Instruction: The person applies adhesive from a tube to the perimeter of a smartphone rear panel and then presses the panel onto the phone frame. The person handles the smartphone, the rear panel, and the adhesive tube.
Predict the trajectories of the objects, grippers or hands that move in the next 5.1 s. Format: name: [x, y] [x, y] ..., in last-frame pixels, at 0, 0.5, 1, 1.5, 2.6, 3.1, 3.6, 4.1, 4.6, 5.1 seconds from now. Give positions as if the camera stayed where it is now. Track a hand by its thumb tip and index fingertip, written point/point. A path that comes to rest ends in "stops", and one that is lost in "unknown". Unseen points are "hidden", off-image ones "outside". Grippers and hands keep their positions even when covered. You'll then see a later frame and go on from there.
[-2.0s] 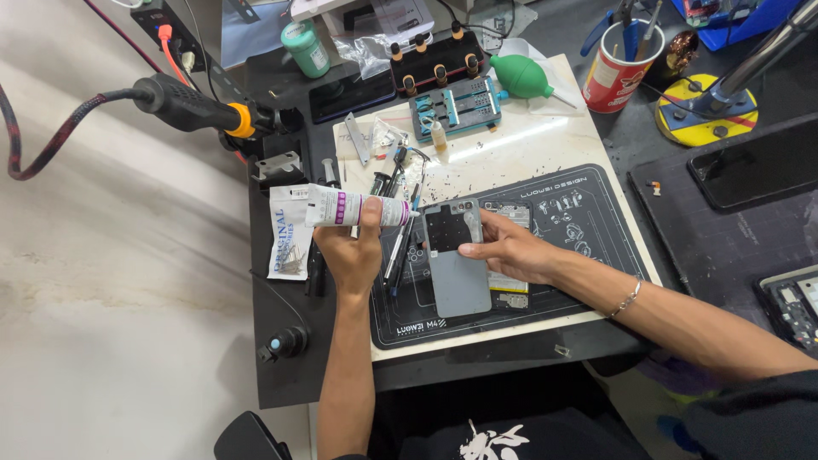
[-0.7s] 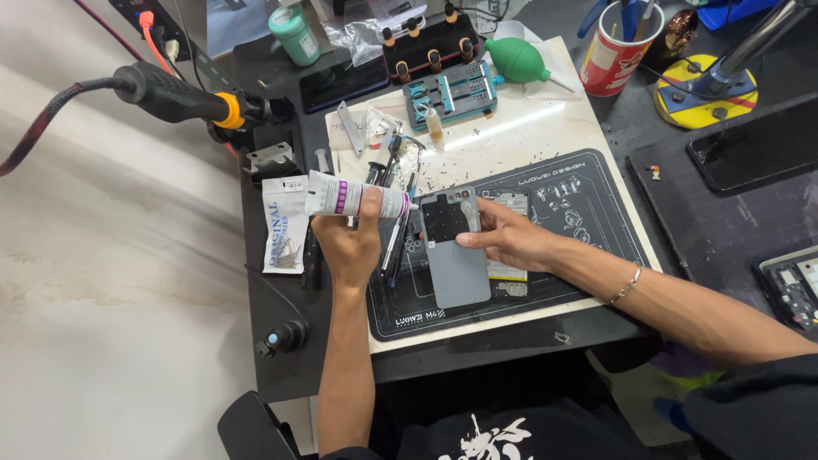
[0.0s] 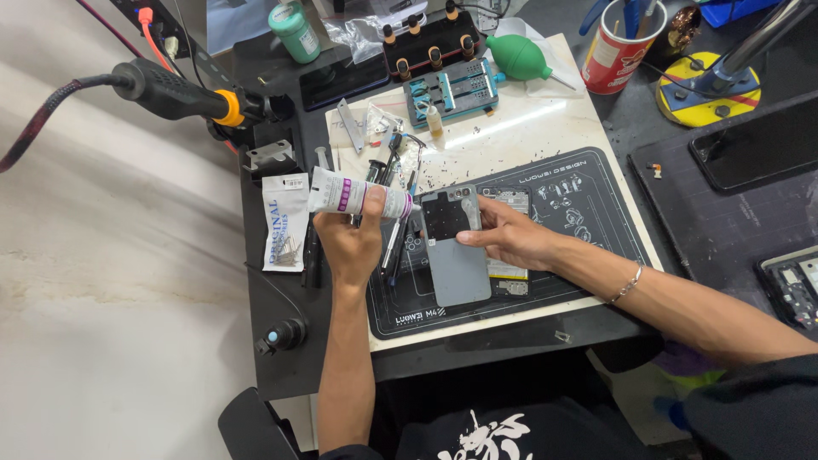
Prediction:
white and purple adhesive tube: [362, 198] [362, 198] [364, 198] [368, 202] [376, 206] [380, 206] [384, 209] [387, 209] stops
left hand: [377, 191]/[376, 197] [379, 192]/[379, 197] [381, 193]/[381, 197] [386, 197]/[386, 203] [397, 205]/[394, 208] [399, 206]/[396, 211] [402, 211]/[399, 213] [405, 211]/[402, 213] [403, 210]/[402, 213] [406, 216]/[402, 217]

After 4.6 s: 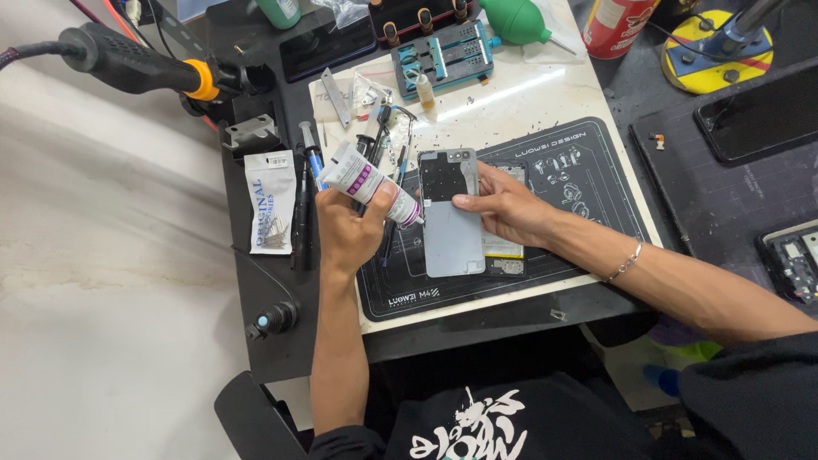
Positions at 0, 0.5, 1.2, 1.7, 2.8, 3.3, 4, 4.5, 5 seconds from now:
white and purple adhesive tube: [371, 185] [375, 190] [376, 192] [380, 195] [383, 196] [389, 200] stops
left hand: [390, 186]/[389, 189] [392, 193]/[390, 193] [396, 196]/[394, 200] [399, 199]/[396, 198] [401, 202]/[405, 196] [406, 206]/[407, 201] [404, 209]/[406, 208] [405, 209]/[406, 206] [410, 214]/[416, 196]

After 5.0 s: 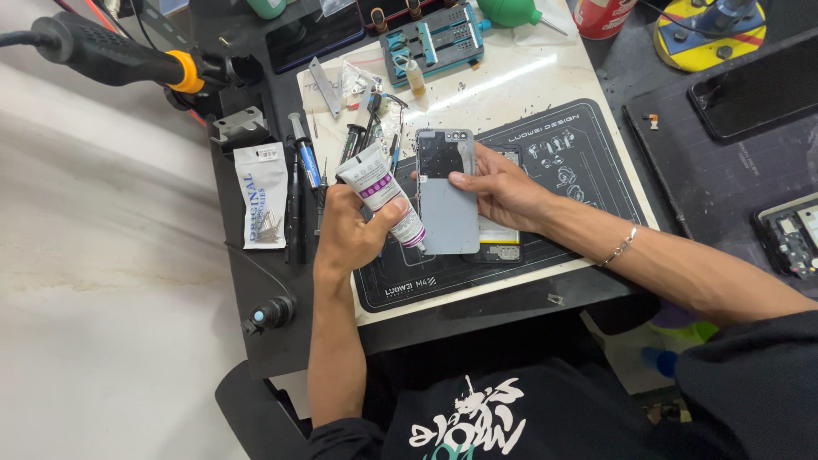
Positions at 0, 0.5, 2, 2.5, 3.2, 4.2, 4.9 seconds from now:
white and purple adhesive tube: [381, 195] [386, 196] [393, 200] [393, 198] [398, 199] [406, 203] [415, 205]
left hand: [401, 205]/[406, 186] [406, 204]/[411, 185] [412, 209]/[413, 186] [415, 204]/[415, 183] [416, 204]/[414, 180] [424, 207]/[417, 180] [434, 211]/[428, 203]

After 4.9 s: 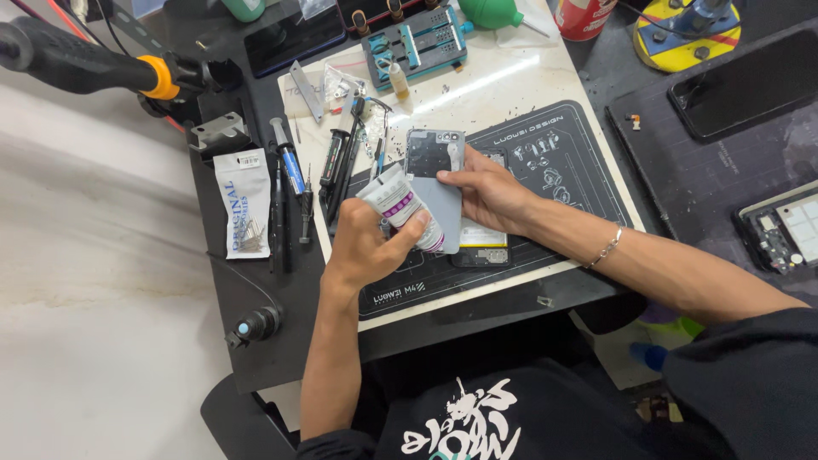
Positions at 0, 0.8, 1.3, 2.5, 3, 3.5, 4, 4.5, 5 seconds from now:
right hand: [441, 175]/[428, 147] [442, 173]/[428, 144] [443, 174]/[430, 143] [444, 170]/[426, 142] [444, 167]/[427, 140] [444, 156]/[422, 143] [467, 130]/[417, 147] [466, 124]/[446, 180] [463, 129]/[412, 145]

